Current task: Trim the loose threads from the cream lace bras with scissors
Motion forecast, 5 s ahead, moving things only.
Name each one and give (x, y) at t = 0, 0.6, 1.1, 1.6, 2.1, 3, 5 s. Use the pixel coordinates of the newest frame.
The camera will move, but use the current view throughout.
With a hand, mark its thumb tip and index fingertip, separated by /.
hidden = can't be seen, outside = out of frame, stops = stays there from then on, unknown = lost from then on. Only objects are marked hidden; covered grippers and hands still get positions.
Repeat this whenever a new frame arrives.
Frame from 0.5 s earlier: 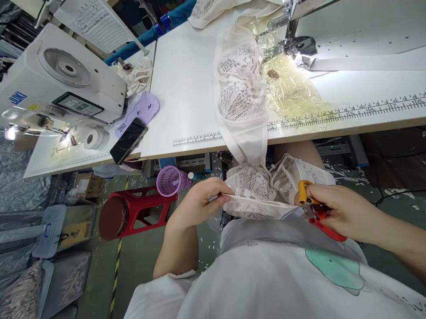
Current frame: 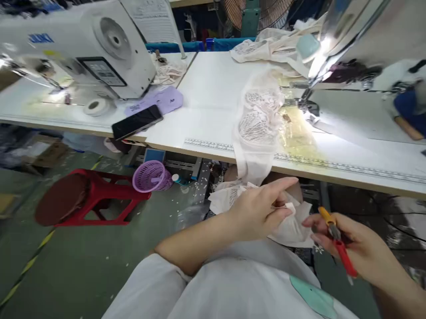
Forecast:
red and yellow handled scissors: (322, 228) (365, 210) (360, 208) (332, 243) (328, 239) (344, 226) (315, 246)
cream lace bra: (290, 223) (307, 237) (302, 233) (287, 227) (285, 225) (288, 222) (252, 183)
cream lace bra: (258, 120) (258, 120) (258, 120) (258, 120) (258, 120) (258, 120) (262, 190)
left hand: (291, 211)/(299, 181) (320, 222)/(329, 184) (322, 215)/(306, 224) (309, 213)/(295, 216) (306, 212)/(298, 213) (311, 208)/(291, 210) (245, 218)/(262, 192)

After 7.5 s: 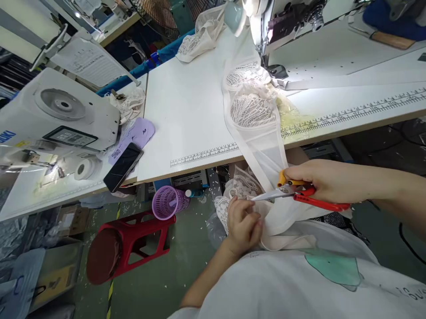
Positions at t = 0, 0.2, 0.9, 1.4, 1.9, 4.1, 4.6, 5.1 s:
red and yellow handled scissors: (296, 191) (299, 183) (319, 176) (299, 170) (282, 176) hidden (332, 182) (301, 201)
cream lace bra: (283, 217) (285, 207) (293, 205) (274, 206) (273, 206) (283, 208) (291, 199) (264, 214)
left hand: (258, 216)/(259, 214) (279, 253)/(264, 239) (266, 192)/(263, 199) (248, 188)/(244, 198) (262, 192)/(264, 188) (255, 202)/(259, 203) (270, 207)/(268, 208) (234, 205)/(242, 203)
right hand: (306, 190)/(302, 190) (309, 182)/(309, 185) (306, 191)/(318, 181) (292, 183)/(304, 172) (293, 179)/(298, 175) unknown

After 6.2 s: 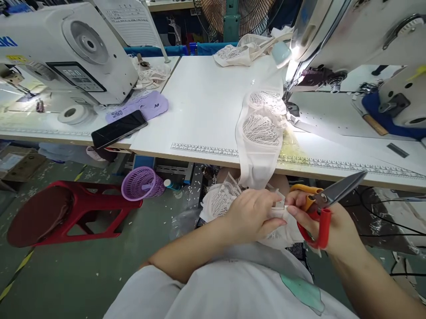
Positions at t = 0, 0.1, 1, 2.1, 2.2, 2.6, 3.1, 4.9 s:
red and yellow handled scissors: (321, 206) (321, 205) (303, 213) (295, 235) (294, 233) (315, 234) (309, 232) (294, 228)
cream lace bra: (283, 229) (283, 229) (269, 220) (259, 220) (258, 219) (275, 232) (271, 233) (240, 221)
left hand: (289, 223)/(282, 206) (287, 220)/(280, 210) (278, 201)/(262, 205) (258, 189)/(246, 191) (260, 190)/(248, 191) (289, 207)/(276, 211) (286, 207)/(277, 211) (206, 187)/(199, 189)
right hand: (286, 205)/(299, 211) (286, 206)/(300, 212) (281, 223)/(287, 211) (275, 233)/(286, 236) (275, 236)/(282, 236) (311, 248)/(302, 238) (298, 240)/(307, 240) (281, 226)/(297, 233)

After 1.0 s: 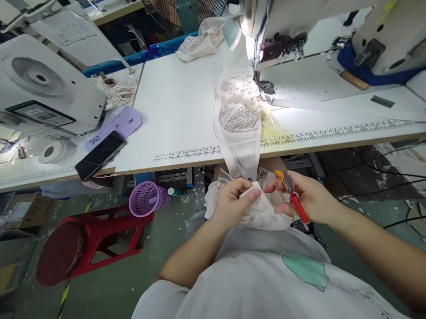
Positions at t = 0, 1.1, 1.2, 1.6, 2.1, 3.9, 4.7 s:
red and yellow handled scissors: (293, 195) (291, 218) (289, 216) (309, 213) (304, 212) (292, 210) (294, 199)
cream lace bra: (261, 211) (252, 212) (251, 212) (266, 223) (265, 223) (238, 216) (264, 204)
left hand: (264, 191)/(252, 197) (243, 183)/(234, 186) (245, 184)/(237, 187) (275, 194)/(265, 200) (274, 194)/(266, 200) (197, 192)/(192, 195) (250, 198)/(253, 198)
right hand: (273, 211)/(279, 196) (271, 221)/(283, 220) (271, 224)/(279, 222) (306, 229)/(300, 218) (293, 223)/(305, 219) (279, 210)/(297, 213) (282, 197)/(300, 200)

